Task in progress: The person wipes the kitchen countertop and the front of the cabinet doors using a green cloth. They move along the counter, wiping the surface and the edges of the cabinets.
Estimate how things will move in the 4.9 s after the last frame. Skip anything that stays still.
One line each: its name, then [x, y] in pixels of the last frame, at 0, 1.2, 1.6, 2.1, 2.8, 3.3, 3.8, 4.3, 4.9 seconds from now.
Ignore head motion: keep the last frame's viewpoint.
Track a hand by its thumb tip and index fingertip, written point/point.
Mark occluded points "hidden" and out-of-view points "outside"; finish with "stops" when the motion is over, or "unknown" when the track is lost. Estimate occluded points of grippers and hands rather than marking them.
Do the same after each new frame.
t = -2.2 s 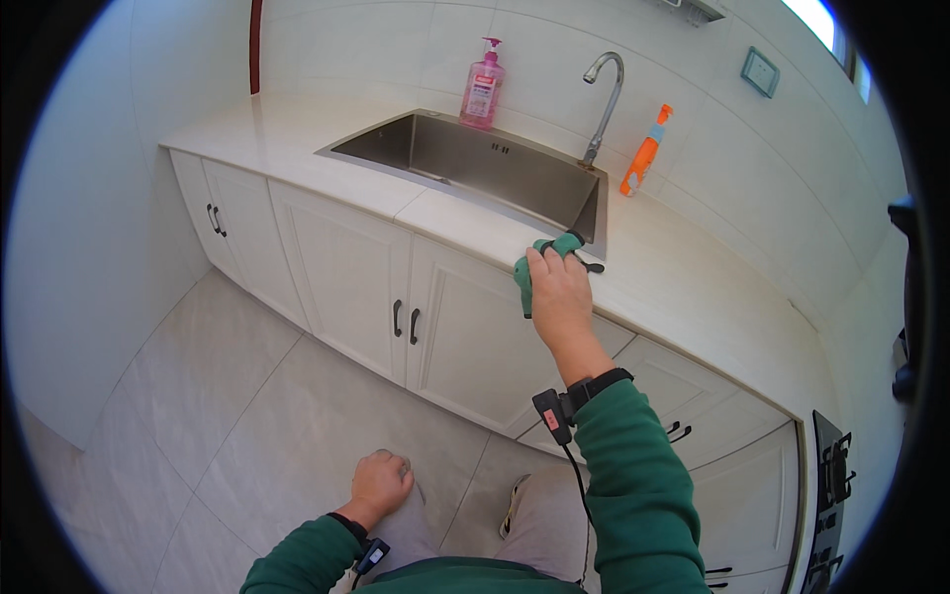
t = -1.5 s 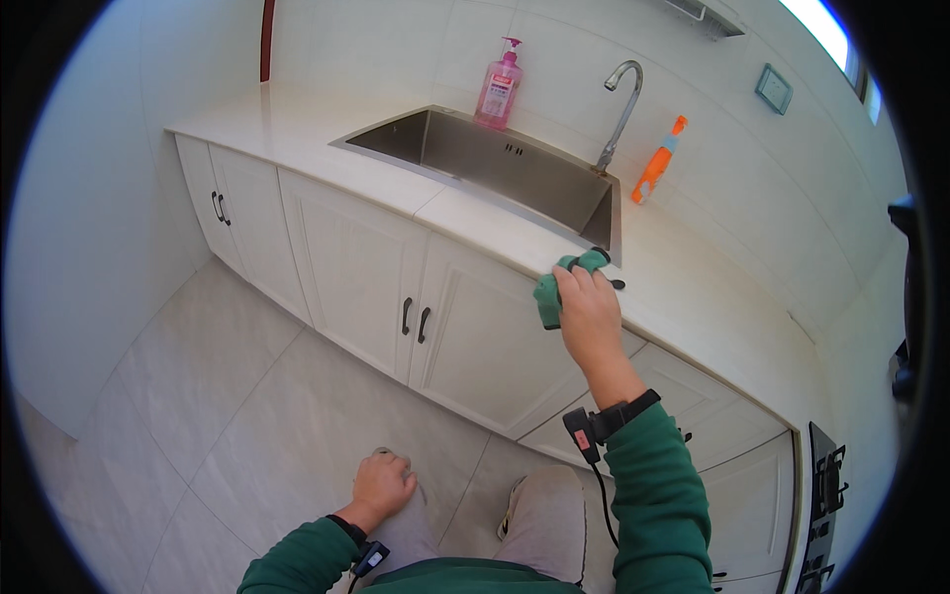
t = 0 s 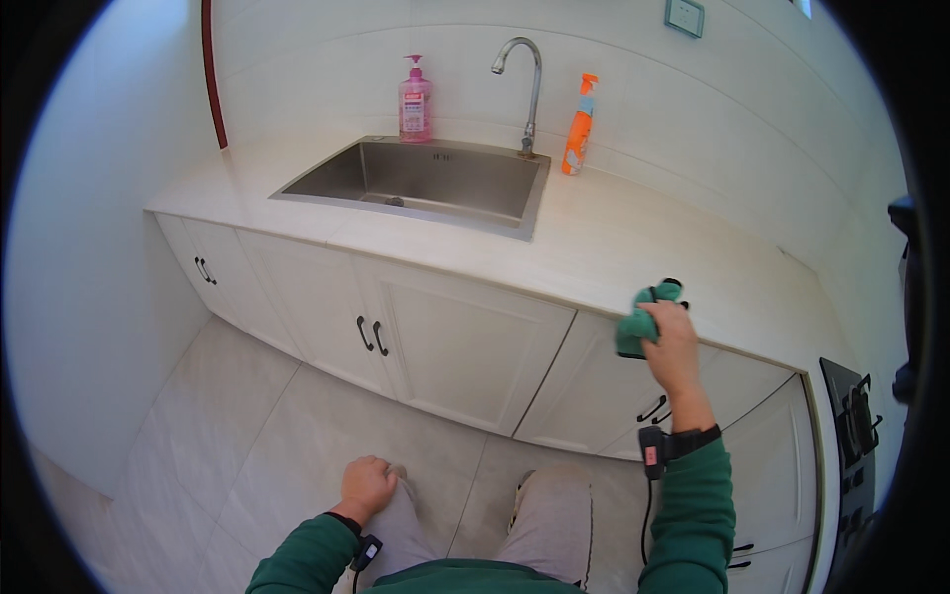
green cloth: [646, 316] [721, 336] [734, 343] [602, 379] [614, 340] [635, 346] [619, 340] [457, 298] [650, 346]
right hand: [650, 334]/[646, 309] [722, 345]/[721, 327] [741, 346]/[740, 331] [617, 379]/[622, 357] [616, 336]/[634, 332] [642, 344]/[651, 330] [621, 333]/[632, 321] [461, 292]/[476, 287] [654, 341]/[655, 337]

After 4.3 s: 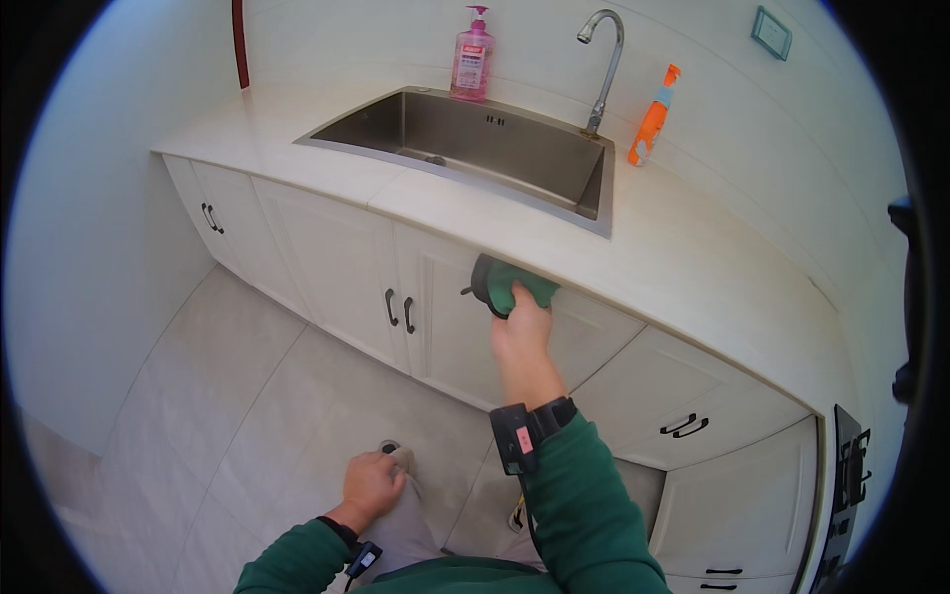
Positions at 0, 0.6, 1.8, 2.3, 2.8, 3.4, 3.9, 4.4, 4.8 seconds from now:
green cloth: [509, 285] [693, 363] [407, 263] [443, 290] [481, 357] [494, 359] [548, 329] [526, 386] [553, 354]
right hand: [516, 279]/[530, 274] [699, 360]/[698, 355] [411, 259]/[415, 260] [454, 288]/[456, 282] [490, 355]/[490, 351] [505, 359]/[502, 355] [568, 332]/[562, 319] [538, 384]/[534, 379] [575, 352]/[567, 343]

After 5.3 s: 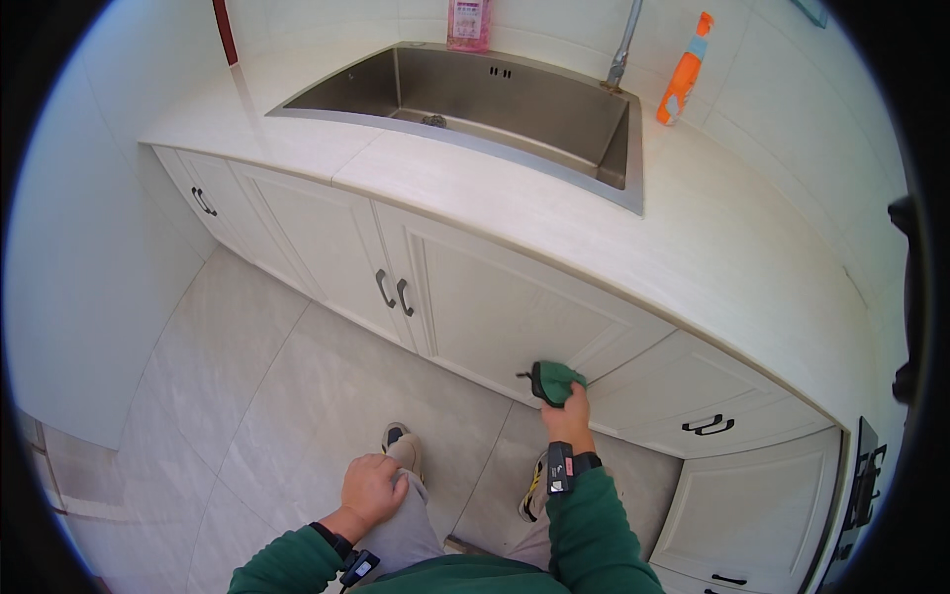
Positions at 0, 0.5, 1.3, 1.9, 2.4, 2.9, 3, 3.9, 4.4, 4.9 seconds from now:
green cloth: [555, 382] [662, 350] [569, 409] [626, 372] [658, 377] [584, 415] [580, 417] [629, 358] [563, 397] [546, 407]
left hand: [405, 478]/[398, 472] [410, 477]/[405, 469] [395, 484]/[391, 473] [403, 478]/[397, 470] [406, 477]/[401, 469] [393, 486]/[389, 476] [390, 487]/[386, 476] [394, 478]/[390, 470] [386, 485]/[381, 476] [380, 489]/[377, 478]
right hand: [575, 380]/[570, 373] [682, 357]/[676, 339] [565, 415]/[574, 411] [651, 368]/[645, 356] [672, 377]/[681, 367] [582, 425]/[589, 417] [577, 427]/[585, 419] [644, 359]/[643, 347] [574, 394]/[574, 390] [561, 402]/[558, 397]

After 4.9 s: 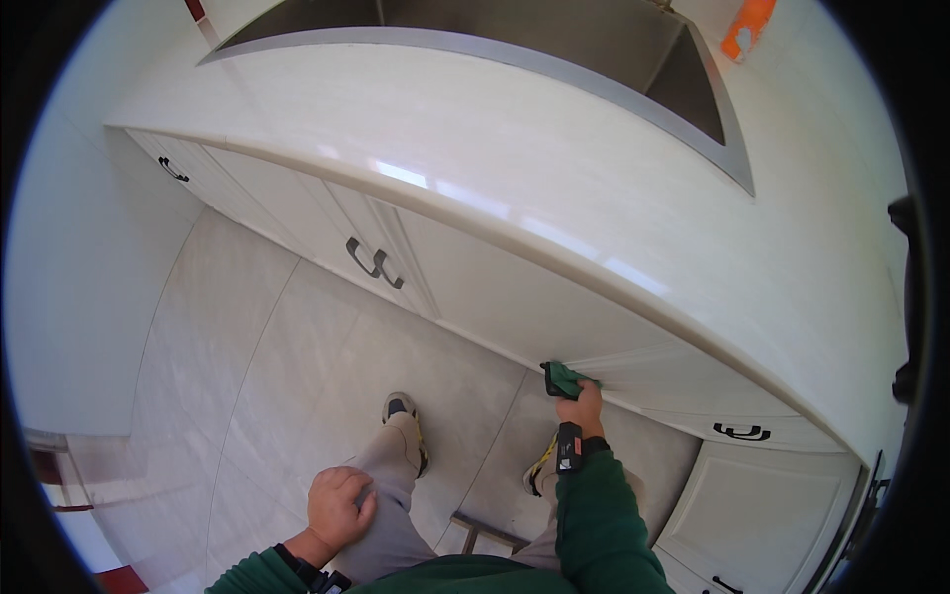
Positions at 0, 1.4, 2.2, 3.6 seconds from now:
green cloth: [564, 380] [788, 303] [413, 105] [846, 393]
left hand: [372, 496]/[367, 484] [388, 478]/[381, 472] [382, 478]/[376, 473] [392, 464]/[388, 459]
right hand: [581, 377]/[579, 369] [747, 339]/[779, 292] [406, 181]/[398, 114] [822, 404]/[852, 395]

